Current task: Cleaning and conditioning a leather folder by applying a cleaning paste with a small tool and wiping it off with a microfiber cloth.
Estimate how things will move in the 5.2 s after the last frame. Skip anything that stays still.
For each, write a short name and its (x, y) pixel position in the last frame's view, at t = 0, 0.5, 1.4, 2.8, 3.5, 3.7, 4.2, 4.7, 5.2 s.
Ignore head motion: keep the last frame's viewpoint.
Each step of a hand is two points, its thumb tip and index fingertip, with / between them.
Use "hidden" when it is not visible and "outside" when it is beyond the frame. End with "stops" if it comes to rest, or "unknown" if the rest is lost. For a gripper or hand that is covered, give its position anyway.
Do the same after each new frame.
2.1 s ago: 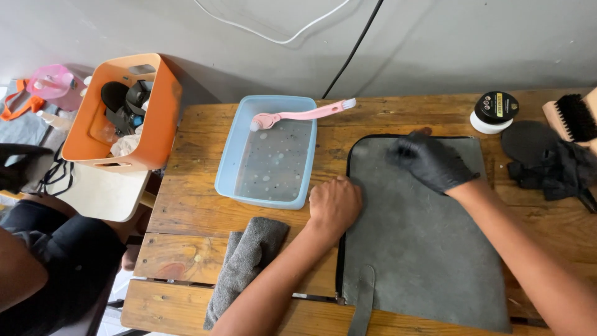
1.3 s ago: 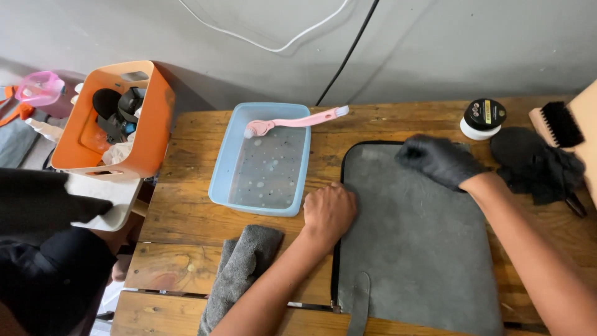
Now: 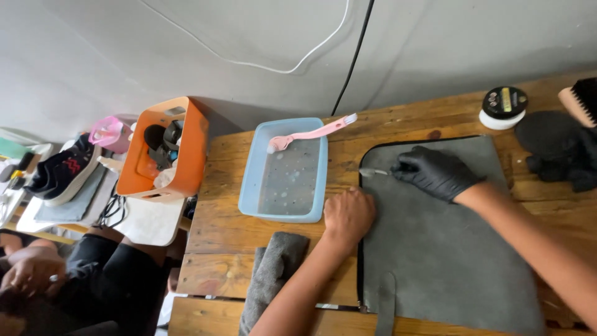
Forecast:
small clear toothbrush: (379, 172) (398, 169) (411, 170) (428, 160) (280, 170) (272, 166) (437, 149) (439, 147) (432, 161)
left hand: (364, 198)/(357, 204) (367, 196)/(358, 203) (361, 197)/(360, 208) (362, 197)/(359, 210) (430, 248)/(419, 233) (432, 245)/(422, 230) (441, 253)/(443, 213) (447, 249)/(448, 210) (460, 252)/(458, 221)
right hand: (392, 173)/(398, 166) (410, 159)/(417, 160) (431, 163)/(429, 162) (445, 156)/(453, 163) (280, 163)/(292, 143) (269, 156)/(279, 155) (455, 148)/(460, 148) (454, 150)/(455, 149) (452, 149)/(451, 141)

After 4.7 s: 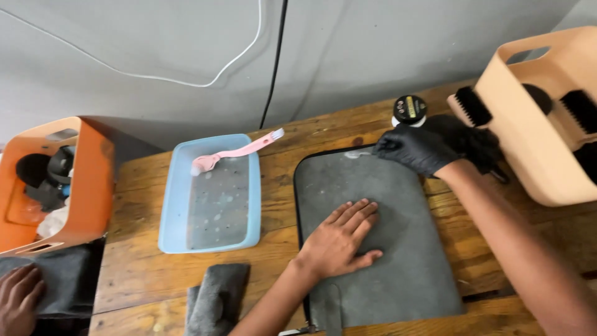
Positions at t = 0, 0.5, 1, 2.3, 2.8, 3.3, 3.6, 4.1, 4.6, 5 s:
small clear toothbrush: (363, 153) (358, 167) (363, 167) (372, 152) (355, 166) (367, 153) (365, 155) (367, 161) (377, 152) (379, 155)
left hand: (381, 254)/(377, 215) (391, 253)/(386, 223) (381, 275)/(391, 216) (384, 272)/(387, 214) stops
right hand: (376, 156)/(376, 154) (373, 155)/(372, 147) (380, 162)/(393, 159) (391, 156)/(395, 159) (371, 167)/(378, 172) (387, 161)/(401, 161) (382, 156)/(396, 158) (381, 163)/(399, 165) (394, 157)/(406, 157) (401, 159)/(417, 157)

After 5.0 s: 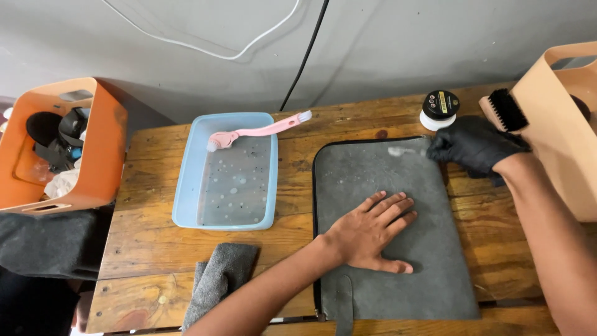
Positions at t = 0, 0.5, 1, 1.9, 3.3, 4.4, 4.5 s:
small clear toothbrush: (409, 151) (415, 147) (395, 144) (381, 160) (363, 176) (378, 152) (380, 147)
right hand: (432, 158)/(451, 157) (432, 155)/(444, 164) (414, 156)/(427, 162) (399, 163)/(410, 166) (382, 165)/(387, 165) (398, 155)/(398, 154) (399, 153)/(398, 152)

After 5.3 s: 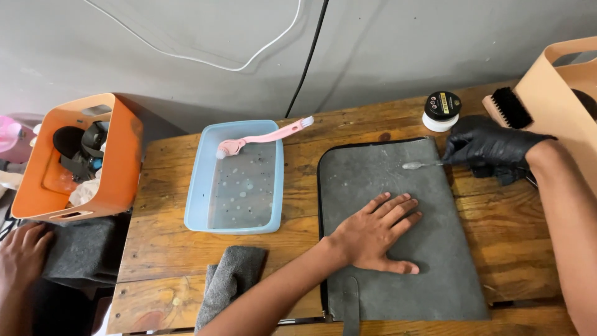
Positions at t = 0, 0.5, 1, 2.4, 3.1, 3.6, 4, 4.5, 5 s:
small clear toothbrush: (424, 165) (434, 165) (438, 159) (417, 161) (406, 142) (395, 146) (382, 167) (374, 167) (363, 178)
right hand: (442, 156)/(445, 157) (459, 155)/(463, 156) (464, 153)/(459, 159) (440, 155)/(445, 159) (426, 152)/(427, 157) (418, 155)/(426, 155) (402, 167)/(396, 154) (396, 167)/(388, 153) (383, 171)/(377, 159)

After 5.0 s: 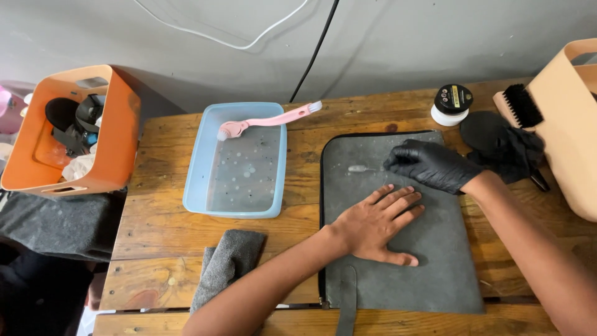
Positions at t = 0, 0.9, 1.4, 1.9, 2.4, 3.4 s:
small clear toothbrush: (368, 169) (403, 145) (428, 129) (461, 145) (460, 165) (445, 142)
left hand: (415, 263)/(423, 207) (415, 263)/(433, 215) (418, 262)/(421, 214) (371, 172)/(327, 142) (361, 200)/(319, 156) (353, 198)/(309, 156)
right hand: (389, 163)/(382, 150) (229, 135)/(237, 143) (453, 133)/(445, 128) (488, 143)/(478, 142) (481, 155)/(476, 160) (461, 146)/(461, 149)

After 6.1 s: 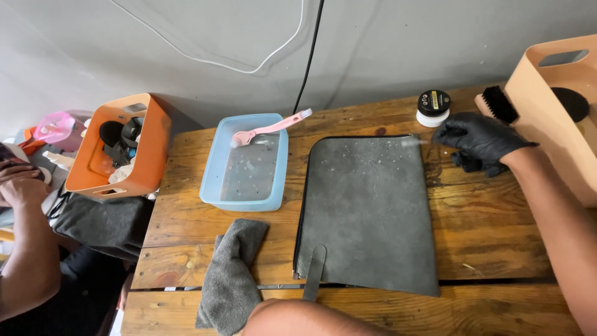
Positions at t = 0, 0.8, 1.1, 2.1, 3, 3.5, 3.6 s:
small clear toothbrush: (420, 142) (413, 158) (418, 142) (413, 149) (426, 145) (420, 160) (415, 150)
right hand: (436, 138)/(439, 145) (430, 150)/(433, 156) (432, 137)/(450, 148) (439, 142)/(447, 145) (444, 141)/(445, 144) (436, 145)/(441, 150) (436, 148)/(441, 152)

